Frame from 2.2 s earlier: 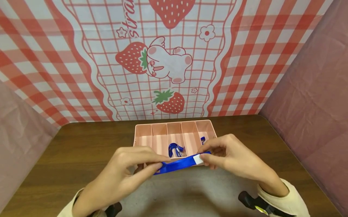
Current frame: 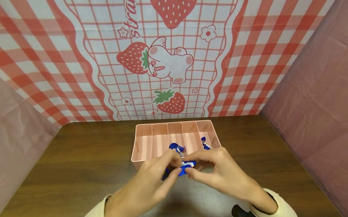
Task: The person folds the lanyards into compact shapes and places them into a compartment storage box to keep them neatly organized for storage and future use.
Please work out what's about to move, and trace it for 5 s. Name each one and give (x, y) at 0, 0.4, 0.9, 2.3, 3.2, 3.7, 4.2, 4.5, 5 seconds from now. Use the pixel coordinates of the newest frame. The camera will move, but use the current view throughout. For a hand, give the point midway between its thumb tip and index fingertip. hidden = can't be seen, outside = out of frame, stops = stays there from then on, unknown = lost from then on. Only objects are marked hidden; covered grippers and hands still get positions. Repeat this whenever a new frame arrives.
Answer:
blue lanyard with white clip: (183, 168) (180, 168) (183, 167) (186, 159) (183, 159) (182, 159) (181, 172) (183, 169) (180, 167)
left hand: (185, 166) (190, 166) (185, 162) (181, 165) (178, 160) (173, 161) (187, 170) (184, 168) (188, 169)
right hand: (187, 166) (191, 165) (194, 164) (203, 152) (200, 154) (199, 153) (194, 165) (194, 163) (196, 160)

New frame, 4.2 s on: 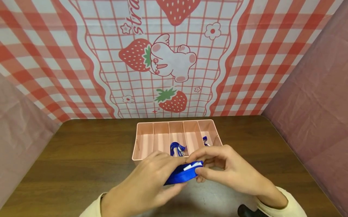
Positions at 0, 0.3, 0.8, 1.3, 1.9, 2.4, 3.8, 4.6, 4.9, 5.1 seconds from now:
blue lanyard with white clip: (184, 173) (186, 170) (182, 167) (184, 161) (186, 158) (189, 157) (187, 174) (182, 171) (183, 170) (185, 173)
left hand: (189, 170) (186, 168) (191, 169) (182, 159) (172, 156) (177, 166) (187, 190) (190, 165) (190, 165) (190, 170)
right hand: (197, 166) (197, 164) (199, 161) (203, 156) (206, 155) (208, 152) (195, 167) (188, 171) (190, 168) (191, 166)

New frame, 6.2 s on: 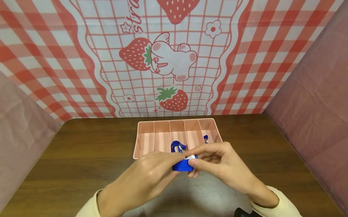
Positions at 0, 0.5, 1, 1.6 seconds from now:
blue lanyard with white clip: (184, 165) (185, 168) (182, 164) (153, 142)
left hand: (188, 162) (185, 167) (177, 164) (149, 168)
right hand: (192, 159) (193, 164) (189, 162) (161, 141)

